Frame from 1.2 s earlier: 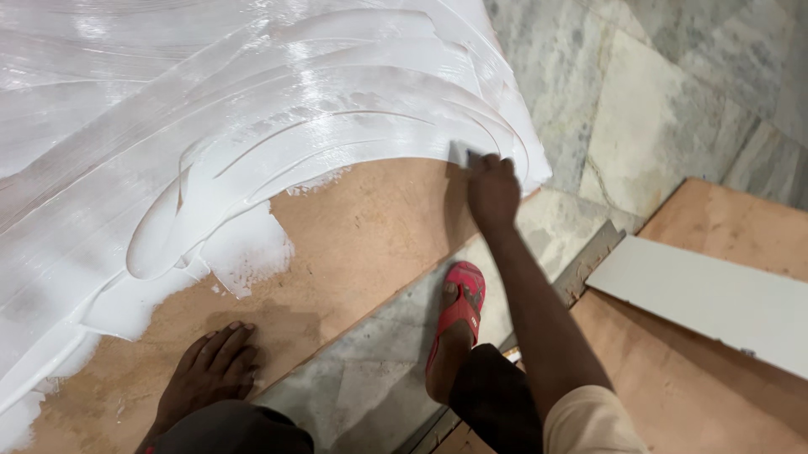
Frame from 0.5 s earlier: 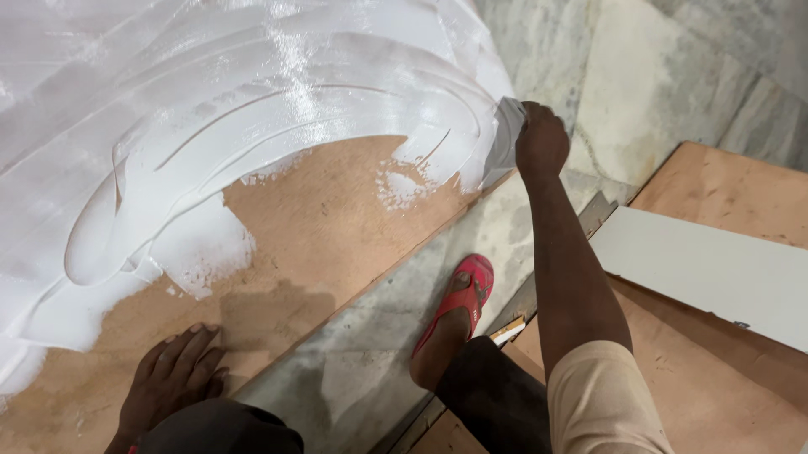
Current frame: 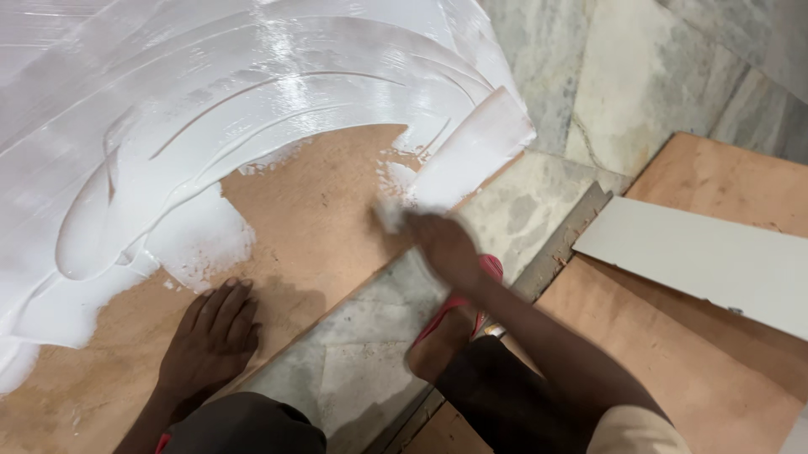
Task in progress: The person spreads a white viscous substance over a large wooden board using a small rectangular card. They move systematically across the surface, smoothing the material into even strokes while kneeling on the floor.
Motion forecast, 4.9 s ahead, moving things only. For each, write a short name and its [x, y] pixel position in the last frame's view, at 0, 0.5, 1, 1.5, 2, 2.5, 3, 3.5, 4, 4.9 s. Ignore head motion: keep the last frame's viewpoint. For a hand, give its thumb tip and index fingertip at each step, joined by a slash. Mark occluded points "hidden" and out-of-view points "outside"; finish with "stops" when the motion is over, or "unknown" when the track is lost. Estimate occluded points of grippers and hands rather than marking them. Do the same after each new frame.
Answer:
small rectangular spreader card: [391, 213] [396, 206] [487, 135] [505, 131] [400, 236] [302, 303] [431, 90] [42, 296] [398, 126] [160, 212]
left hand: [249, 331]/[243, 306] [251, 324]/[247, 298] [255, 324]/[251, 300] [253, 328]/[249, 304] [255, 325]/[253, 300] [253, 329]/[250, 304] [178, 373]/[170, 358] [114, 417]/[97, 405] [120, 405]/[109, 397] [121, 411]/[103, 400]
right hand: [430, 226]/[424, 212] [406, 224]/[403, 201] [475, 163]/[470, 141] [500, 164]/[491, 146] [434, 251]/[418, 226] [341, 306]/[334, 288] [430, 84]/[438, 83] [71, 345]/[67, 333] [406, 153]/[391, 146] [187, 259]/[169, 252]

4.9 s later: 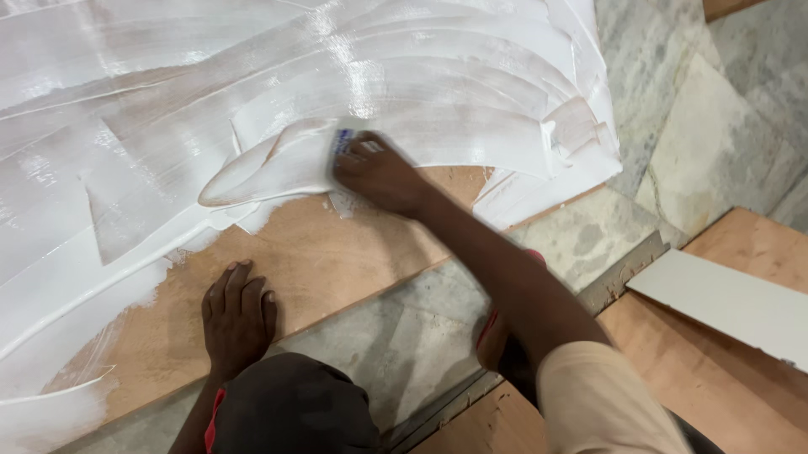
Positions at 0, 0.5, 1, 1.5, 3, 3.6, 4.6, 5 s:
small rectangular spreader card: [346, 143] [459, 181] [540, 141] [403, 220] [416, 283] [500, 200] [312, 177] [184, 244]
left hand: [269, 292]/[261, 278] [275, 291]/[263, 278] [279, 289]/[266, 278] [280, 289]/[267, 276] [280, 285]/[264, 275] [279, 289]/[268, 278] [263, 295]/[255, 286] [209, 363]/[195, 337]
right hand: [352, 185]/[340, 176] [451, 203]/[457, 195] [548, 155]/[548, 142] [408, 242]/[411, 229] [446, 290]/[439, 269] [489, 218]/[495, 196] [319, 186]/[322, 174] [213, 259]/[199, 237]

